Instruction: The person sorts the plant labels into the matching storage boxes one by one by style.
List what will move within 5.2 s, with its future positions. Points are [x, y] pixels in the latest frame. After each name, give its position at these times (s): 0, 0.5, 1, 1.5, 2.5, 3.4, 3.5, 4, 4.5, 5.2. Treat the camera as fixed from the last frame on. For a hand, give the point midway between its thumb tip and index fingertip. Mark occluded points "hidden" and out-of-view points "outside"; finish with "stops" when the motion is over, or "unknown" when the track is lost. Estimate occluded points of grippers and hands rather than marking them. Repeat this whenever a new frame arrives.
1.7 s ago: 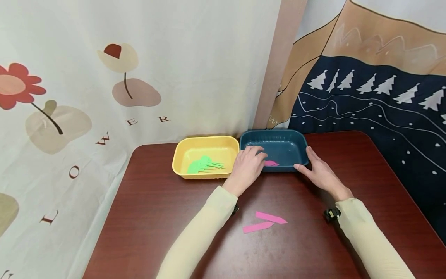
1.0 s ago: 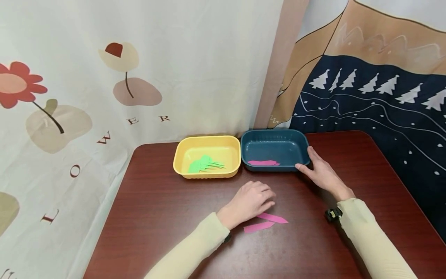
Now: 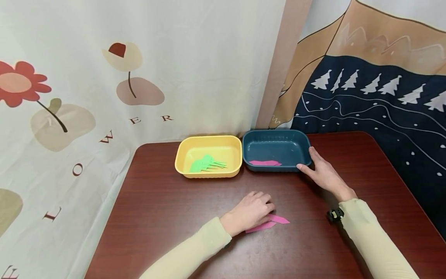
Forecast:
pink pointed plant label: [276, 219] [276, 217] [276, 215] [276, 219] [274, 217] [277, 167] [276, 163] [272, 157] [271, 162] hidden
left hand: [267, 215] [264, 213] [262, 211] [263, 209] [263, 216] [266, 168] [264, 163] [260, 157] [262, 158] [265, 174]

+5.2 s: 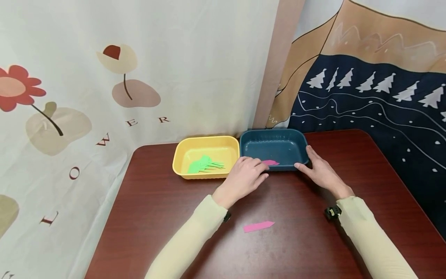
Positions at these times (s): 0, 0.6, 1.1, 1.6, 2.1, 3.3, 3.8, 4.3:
pink pointed plant label: [259, 226] [259, 226] [259, 226] [262, 226] [261, 227] [262, 224] [260, 222] [258, 201]
left hand: [262, 173] [255, 195] [258, 219] [253, 224] [250, 223] [249, 218] [248, 220] [249, 200]

